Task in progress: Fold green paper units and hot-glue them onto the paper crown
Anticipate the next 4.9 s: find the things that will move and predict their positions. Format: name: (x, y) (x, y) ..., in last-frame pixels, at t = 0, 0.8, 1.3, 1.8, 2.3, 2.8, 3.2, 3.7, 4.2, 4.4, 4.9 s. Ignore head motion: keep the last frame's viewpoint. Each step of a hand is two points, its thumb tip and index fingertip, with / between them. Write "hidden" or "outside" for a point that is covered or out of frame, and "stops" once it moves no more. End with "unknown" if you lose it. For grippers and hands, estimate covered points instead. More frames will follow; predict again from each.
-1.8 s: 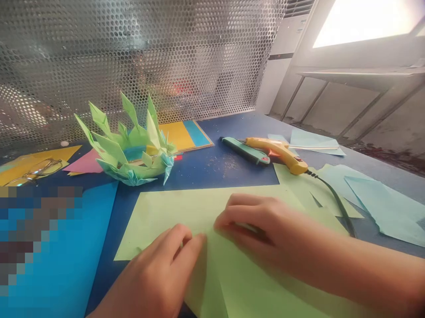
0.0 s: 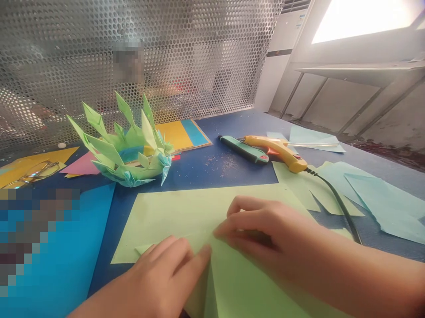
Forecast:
light green paper sheet: (238, 269) (240, 256) (241, 246) (238, 236) (238, 235) (237, 234) (237, 234) (239, 233) stops
right hand: (226, 229)/(215, 245) (232, 208)/(221, 212) (234, 203)/(225, 206) (235, 195)/(226, 200) (233, 196)/(228, 201) (233, 192)/(223, 196) (235, 193)/(225, 198) (234, 195)/(225, 201) (235, 193)/(226, 197) (236, 193)/(226, 197) (239, 192)/(228, 197)

